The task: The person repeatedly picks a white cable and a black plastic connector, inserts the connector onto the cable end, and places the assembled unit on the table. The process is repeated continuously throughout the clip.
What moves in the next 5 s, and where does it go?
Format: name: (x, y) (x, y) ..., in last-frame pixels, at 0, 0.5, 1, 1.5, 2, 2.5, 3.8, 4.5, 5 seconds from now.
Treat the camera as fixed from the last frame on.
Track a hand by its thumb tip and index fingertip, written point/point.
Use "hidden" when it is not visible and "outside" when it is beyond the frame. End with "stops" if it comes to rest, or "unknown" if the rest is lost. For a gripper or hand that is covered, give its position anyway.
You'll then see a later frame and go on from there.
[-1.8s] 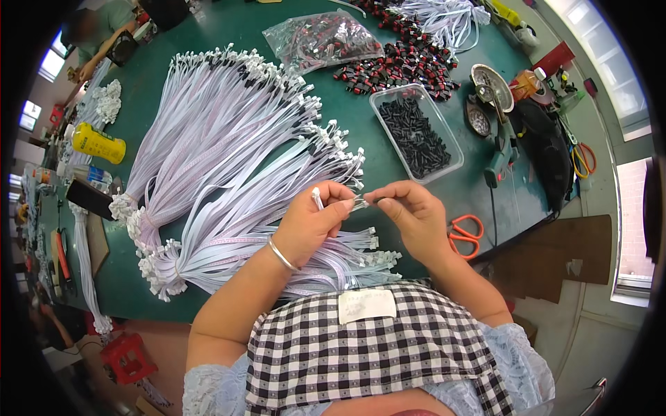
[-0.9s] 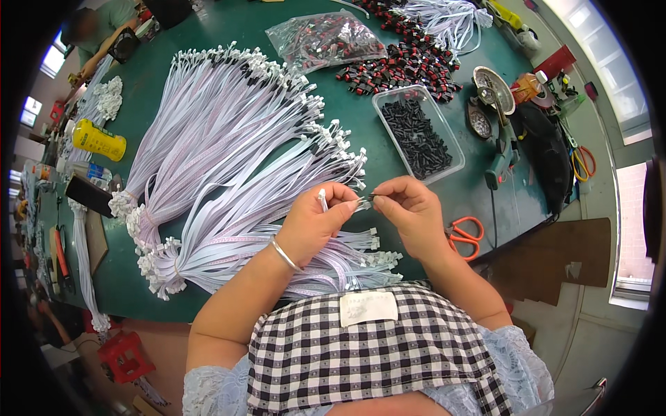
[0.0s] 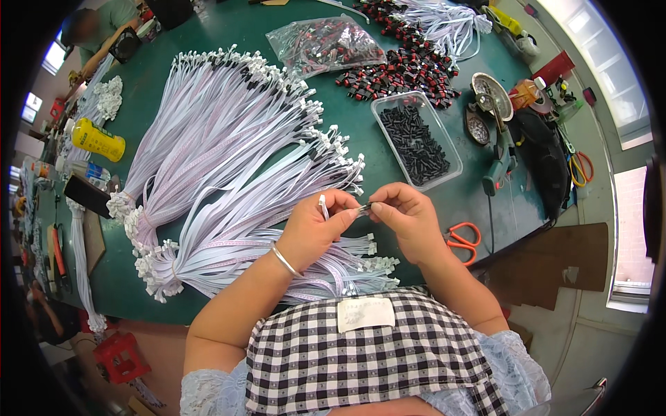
white ribbon cable: (360, 212) (356, 214) (356, 225) (338, 207) (356, 195) stops
white ribbon cable: (324, 207) (339, 209) (345, 211) (366, 221) (370, 224) (361, 212) (340, 199) (350, 206) (347, 202)
black plastic connector: (367, 206) (369, 205) (362, 221) (361, 201) (363, 191) hidden hidden hidden hidden
left hand: (354, 212)/(355, 209) (355, 222)/(359, 208) (351, 227)/(359, 201) (366, 237)/(369, 222) (365, 234)/(362, 222) (360, 223)/(354, 216) (345, 207)/(351, 205) (353, 216)/(352, 210) (351, 210)/(354, 205)
right hand: (374, 207)/(372, 198) (375, 211)/(374, 204) (372, 222)/(367, 216) (371, 205)/(367, 197) (386, 198)/(381, 191) (416, 153)/(418, 146) (385, 212)/(375, 200) (375, 204)/(374, 198) (375, 200)/(373, 193)

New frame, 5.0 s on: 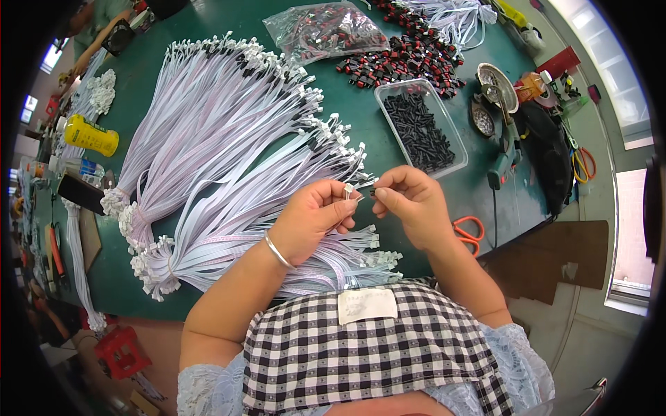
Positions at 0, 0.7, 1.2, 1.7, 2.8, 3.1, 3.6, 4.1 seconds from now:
white ribbon cable: (349, 193) (350, 194) (351, 195) (362, 215) (356, 208) (354, 206) (354, 206) hidden
left hand: (353, 203)/(356, 198) (353, 201)/(357, 198) (354, 205)/(357, 200) (349, 225)/(359, 205) (321, 241)/(334, 228) (325, 229)/(331, 217) (348, 246)/(352, 231) (350, 230)/(351, 218)
right hand: (378, 193)/(376, 185) (373, 197)/(373, 191) (372, 199)/(372, 192) (375, 208)/(373, 201) (370, 300)/(360, 286) (370, 312)/(362, 298) (396, 228)/(393, 217) (379, 210)/(375, 201)

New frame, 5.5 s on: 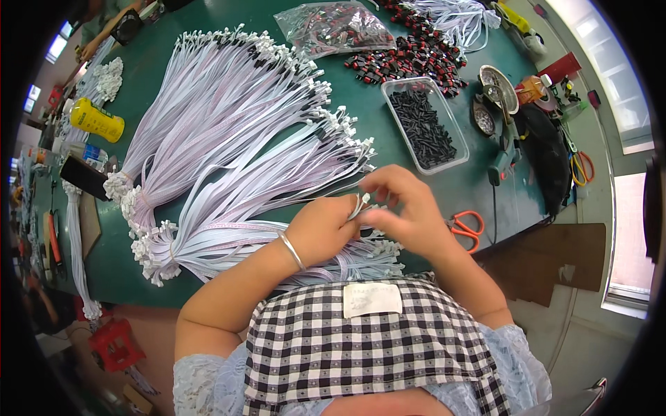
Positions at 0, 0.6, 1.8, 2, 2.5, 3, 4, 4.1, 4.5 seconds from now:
white ribbon cable: (361, 203) (368, 203) (340, 182) (343, 184) (343, 189) (349, 190) stops
white ribbon cable: (357, 208) (367, 207) (337, 192) (330, 197) (336, 199) stops
left hand: (365, 218)/(364, 215) (365, 211)/(365, 205) (361, 202)/(355, 196) (361, 205)/(355, 202) (360, 207)/(357, 204) (363, 211)/(372, 193) (362, 210)/(359, 204) (362, 209)/(360, 204) (363, 207)/(364, 200)
right hand: (368, 203)/(369, 191) (382, 201)/(388, 197) (372, 199)/(375, 192) (375, 200)/(376, 194) (380, 191)/(378, 191) (420, 136)/(420, 128) (399, 207)/(395, 200) (397, 207)/(391, 200) (391, 199)/(384, 191)

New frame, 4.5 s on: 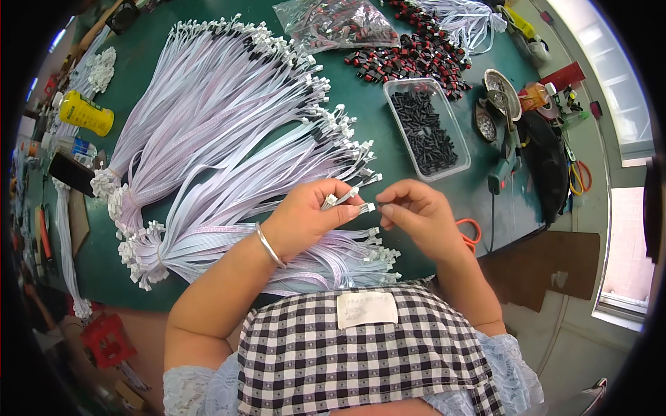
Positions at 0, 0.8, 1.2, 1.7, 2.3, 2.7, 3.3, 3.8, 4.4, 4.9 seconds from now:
white ribbon cable: (364, 209) (366, 212) (365, 211) (365, 211) (366, 212) (366, 211) (366, 211) (365, 210) (358, 221) (351, 210)
white ribbon cable: (330, 201) (332, 204) (332, 204) (332, 204) (333, 204) (332, 204) (333, 203) (332, 201) (345, 209) (345, 194)
black plastic connector: (380, 206) (374, 198) (372, 200) (373, 200) (371, 201) (370, 198) (370, 200) (369, 203) (366, 215) (358, 204)
left hand: (358, 214)/(358, 205) (358, 214)/(357, 211) (358, 216)/(356, 212) (357, 214)/(355, 210) (358, 215)/(355, 210) (357, 214)/(354, 209) (358, 214)/(355, 209) (356, 212)/(354, 206) (348, 226)/(356, 208) (349, 211)/(348, 189)
right hand: (387, 205)/(380, 197) (379, 201)/(374, 191) (377, 205)/(375, 193) (378, 205)/(377, 195) (376, 205)/(374, 196) (376, 202)/(375, 192) (374, 206)/(374, 196) (376, 206)/(375, 197) (374, 215)/(370, 208) (363, 208)/(360, 202)

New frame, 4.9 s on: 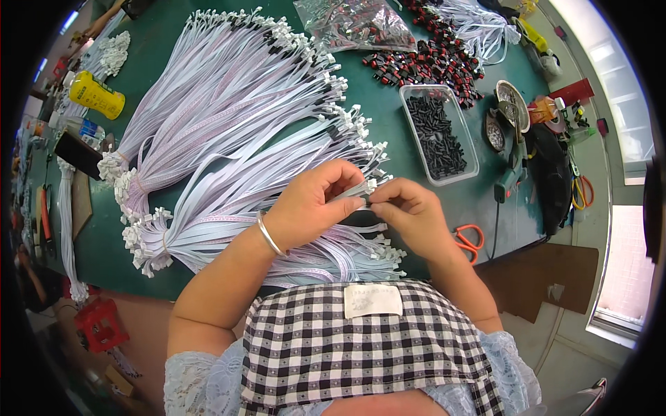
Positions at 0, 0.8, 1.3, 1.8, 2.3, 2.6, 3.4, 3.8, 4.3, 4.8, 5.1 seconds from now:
white ribbon cable: (362, 208) (352, 193) (346, 199) (362, 187) (369, 186) (374, 190) (378, 183) stops
white ribbon cable: (357, 188) (349, 152) (328, 134) hidden hidden hidden (384, 218) (390, 222) (367, 197) stops
white ribbon cable: (357, 192) (342, 162) (325, 144) (337, 169) (350, 196) (358, 194) (363, 233) (367, 236) (335, 202) stops
left hand: (360, 209)/(360, 187) (341, 169)/(350, 152) (333, 160)/(338, 134) (364, 212)/(371, 170) (340, 194)/(368, 174) (348, 204)/(362, 185) (373, 225)/(374, 216) (385, 217)/(389, 205) (364, 206)/(366, 204) stops
right hand: (372, 208)/(370, 201) (384, 192)/(384, 187) (388, 198)/(381, 189) (385, 175)/(383, 171) (387, 178)/(381, 177) (388, 181)/(384, 180) (407, 174)/(402, 164) (437, 149)/(437, 142) (416, 217)/(397, 199) (390, 214)/(387, 202) (387, 200)/(381, 194)

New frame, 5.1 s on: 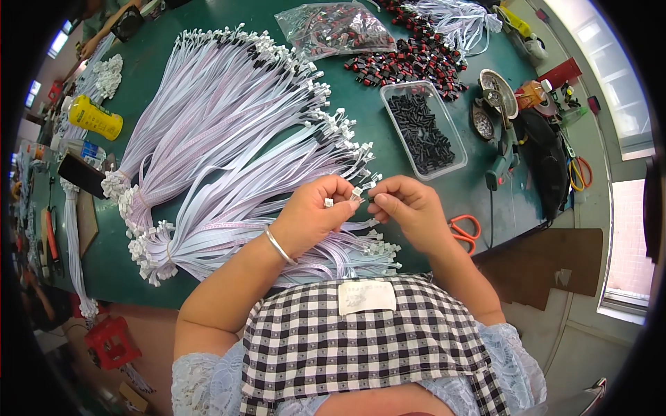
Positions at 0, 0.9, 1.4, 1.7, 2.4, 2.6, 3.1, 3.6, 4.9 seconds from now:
white ribbon cable: (355, 194) (356, 196) (356, 197) (357, 197) (358, 198) (358, 200) (363, 202) (365, 196) (363, 184)
white ribbon cable: (328, 203) (331, 203) (330, 204) (331, 203) (333, 204) (333, 204) (337, 195) (341, 194) (360, 178)
left hand: (356, 205)/(355, 202) (356, 207)/(357, 201) (357, 208)/(357, 201) (356, 209)/(356, 202) (358, 210)/(357, 205) (357, 210)/(356, 205) (348, 214)/(351, 192) (350, 212)/(351, 196) (357, 194)/(359, 182)
right hand: (377, 197)/(370, 192) (374, 195)/(375, 193) (374, 197)/(374, 195) (374, 199)/(374, 196) (374, 199)/(374, 196) (373, 201)/(373, 198) (366, 206)/(369, 181) (383, 217)/(383, 178) outside

